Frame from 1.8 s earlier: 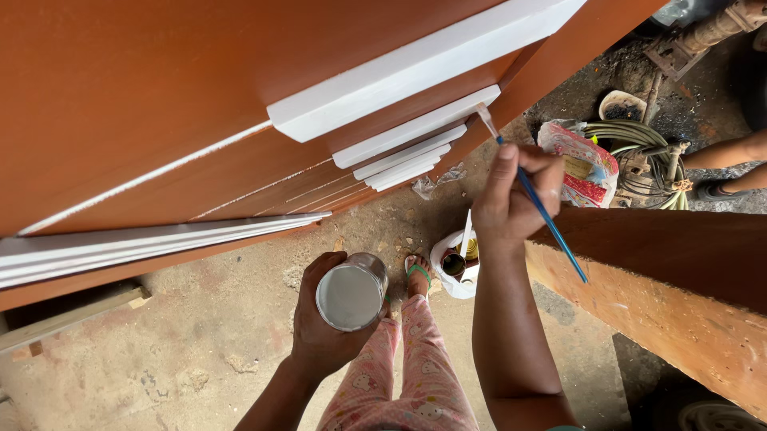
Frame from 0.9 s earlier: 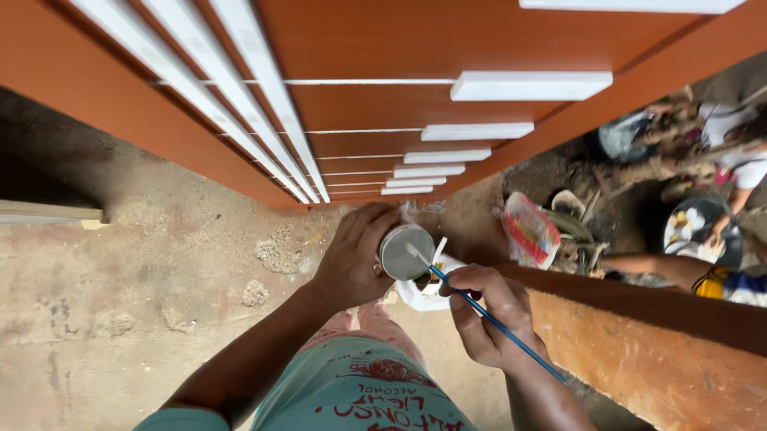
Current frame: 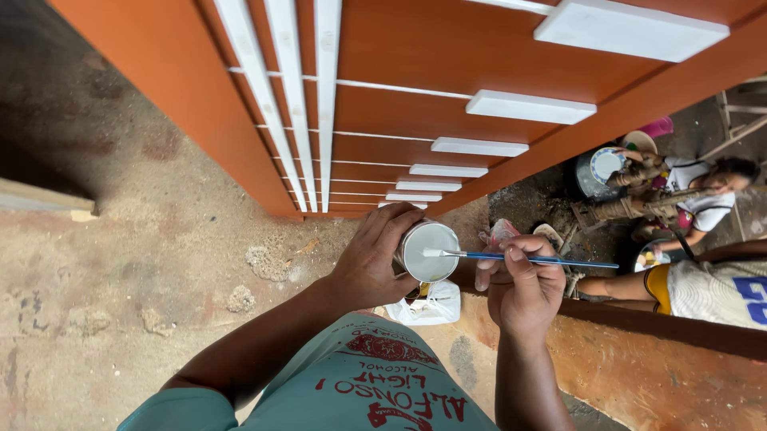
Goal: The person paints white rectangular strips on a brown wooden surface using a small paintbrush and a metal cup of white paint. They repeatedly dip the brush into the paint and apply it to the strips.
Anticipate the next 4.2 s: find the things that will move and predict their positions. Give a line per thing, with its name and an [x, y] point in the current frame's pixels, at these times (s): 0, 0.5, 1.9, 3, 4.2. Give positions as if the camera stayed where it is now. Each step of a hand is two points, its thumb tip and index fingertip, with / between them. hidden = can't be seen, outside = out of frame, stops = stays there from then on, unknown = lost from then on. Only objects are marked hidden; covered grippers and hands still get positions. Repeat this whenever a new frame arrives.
small blue-handled paintbrush: [521, 259] [532, 272] [453, 251] [443, 240] [450, 228]
metal cup of white paint: [428, 251] [450, 242] [427, 228] [413, 217] [408, 219]
left hand: [423, 274]/[418, 212] [449, 271]/[453, 205] [424, 237]/[432, 209] [413, 227]/[414, 197] [407, 231]/[410, 201]
right hand: [516, 252]/[508, 250] [515, 261]/[514, 262] [444, 241]/[448, 241] [430, 231]/[436, 230] [440, 218]/[444, 220]

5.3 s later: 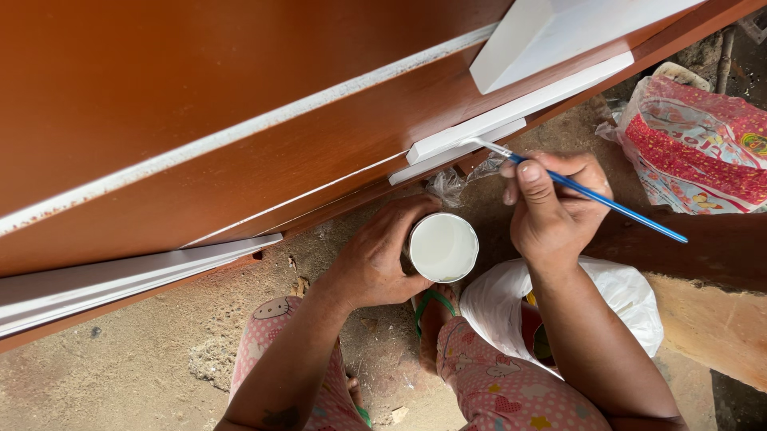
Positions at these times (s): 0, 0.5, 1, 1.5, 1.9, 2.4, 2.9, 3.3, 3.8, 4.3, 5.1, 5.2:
small blue-handled paintbrush: [578, 188] [652, 194] [601, 209] [597, 203] [602, 203] [599, 201] [603, 198] [576, 212] [605, 205] [547, 218] [628, 199] [620, 206]
left hand: [438, 280]/[432, 201] [439, 286]/[434, 207] [443, 288]/[440, 208] [444, 286]/[442, 208] [444, 286]/[443, 208] [442, 287]/[442, 211] [439, 287]/[442, 210] [438, 287]/[444, 211] [437, 287]/[442, 210] [442, 284]/[441, 208] [438, 290]/[437, 212] [437, 289]/[435, 210]
right hand: [528, 166]/[539, 166] [635, 154]/[638, 167] [577, 164]/[589, 173] [576, 161]/[585, 173] [584, 160]/[588, 172] [585, 158]/[588, 169] [588, 160]/[594, 168] [544, 183]/[556, 186] [589, 161]/[596, 175] [506, 184]/[519, 188] [605, 151]/[616, 164] [588, 160]/[599, 174]

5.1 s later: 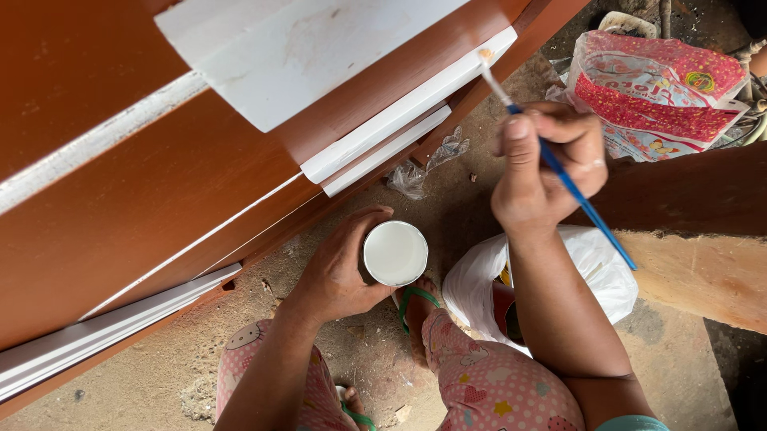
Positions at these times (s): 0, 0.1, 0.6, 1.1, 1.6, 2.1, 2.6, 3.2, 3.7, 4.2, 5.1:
small blue-handled paintbrush: [556, 165] [548, 174] [598, 158] [527, 190] [471, 218] [508, 212] [450, 244] [490, 209] [462, 202] [477, 191] [481, 200]
metal cup of white paint: [394, 253] [394, 251] [393, 250] [387, 250] [382, 249] stops
left hand: [404, 287]/[384, 210] [403, 286]/[382, 209] [402, 284]/[382, 208] [399, 284]/[374, 208] [392, 280]/[366, 209] [391, 281]/[360, 209] stops
right hand: [523, 120]/[540, 131] [508, 134]/[524, 145] [572, 111]/[582, 125] [480, 147]/[496, 156] [416, 194]/[433, 193] [467, 170]/[482, 173] [399, 206]/[421, 208] [441, 190]/[455, 190] [415, 190]/[430, 192] [422, 171]/[440, 173] [433, 172]/[446, 174]

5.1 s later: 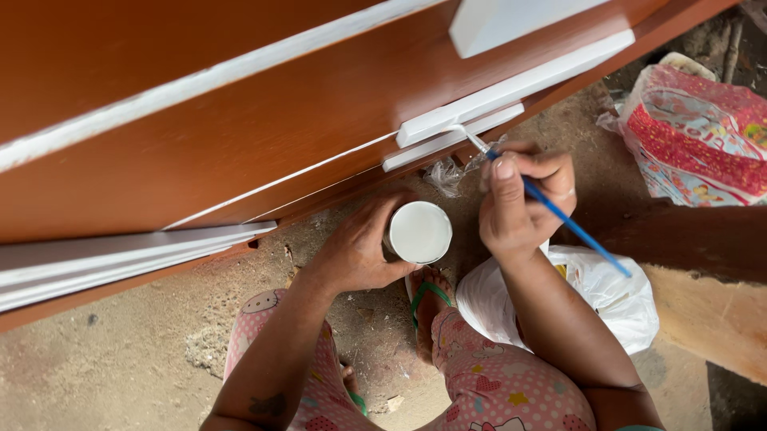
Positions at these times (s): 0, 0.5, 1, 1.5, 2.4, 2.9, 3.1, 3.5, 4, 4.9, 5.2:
small blue-handled paintbrush: [544, 200] [628, 168] [585, 180] [557, 207] [638, 186] [605, 207] [669, 273] [634, 423] [556, 423] [641, 336] [609, 282]
metal cup of white paint: [419, 232] [416, 226] [417, 225] [419, 229] [419, 229] [420, 228] [428, 245] [423, 307] [445, 331] [499, 285] [486, 237]
left hand: [423, 267]/[407, 190] [421, 264]/[412, 186] [420, 261]/[414, 185] [423, 263]/[417, 190] [421, 264]/[416, 189] [425, 263]/[420, 188] [428, 277]/[426, 201] [419, 337]/[417, 261] [434, 352]/[443, 286] [485, 303]/[495, 244] [485, 264]/[477, 201]
right hand: [502, 163]/[513, 169] [604, 121]/[611, 134] [563, 137]/[569, 150] [529, 155]/[539, 166] [612, 128]/[611, 149] [570, 161]/[580, 174] [604, 241]/[631, 234] [553, 388]/[560, 368] [480, 397]/[503, 398] [631, 306]/[604, 310] [585, 266]/[582, 273]

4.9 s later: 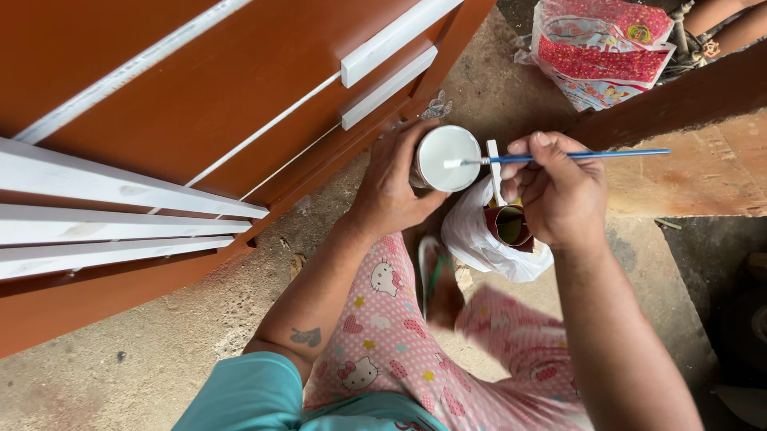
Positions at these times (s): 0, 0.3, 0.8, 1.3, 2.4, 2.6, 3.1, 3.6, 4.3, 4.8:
small blue-handled paintbrush: [556, 157] [528, 134] [486, 144] [468, 137] [458, 137] [453, 125] [447, 117] [447, 119] [459, 118] [451, 122]
metal cup of white paint: [447, 159] [431, 136] [400, 147] [396, 148] [385, 145] [382, 151] [387, 170] [400, 184] [395, 190] [397, 197]
left hand: [445, 185]/[431, 119] [440, 163]/[414, 105] [423, 169]/[389, 125] [412, 168]/[375, 123] [404, 168]/[364, 124] [397, 172]/[365, 129] [399, 194]/[373, 145] [403, 211]/[395, 158] [399, 217]/[392, 164] [398, 226]/[393, 172]
right hand: [543, 138]/[526, 149] [507, 128]/[508, 135] [466, 136]/[460, 137] [444, 139]/[443, 136] [439, 137]/[439, 131] [437, 124]/[435, 121] [429, 110]/[428, 109] [429, 111]/[428, 110] [444, 108]/[442, 111] [429, 112]/[429, 116]

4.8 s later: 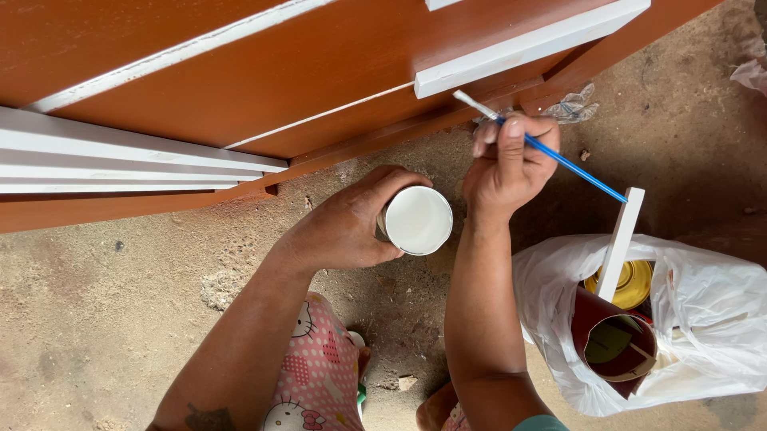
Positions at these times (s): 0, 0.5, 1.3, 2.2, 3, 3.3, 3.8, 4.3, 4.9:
small blue-handled paintbrush: [541, 146] [552, 144] [533, 136] [559, 141] [542, 166] [538, 161] [527, 161] [584, 155] [592, 156]
metal cup of white paint: [417, 220] [411, 221] [404, 223] [401, 226] [391, 224] stops
left hand: [402, 257]/[425, 184] [395, 255]/[422, 184] [390, 259]/[415, 187] [385, 261]/[412, 190] [380, 262]/[404, 193] stops
right hand: [514, 118]/[512, 124] [532, 119]/[528, 127] [499, 112]/[500, 117] [524, 111]/[520, 121] [525, 122]/[522, 128] [514, 129]/[508, 138] [512, 124]/[507, 128] [577, 116]/[570, 119] [598, 113]/[585, 115]

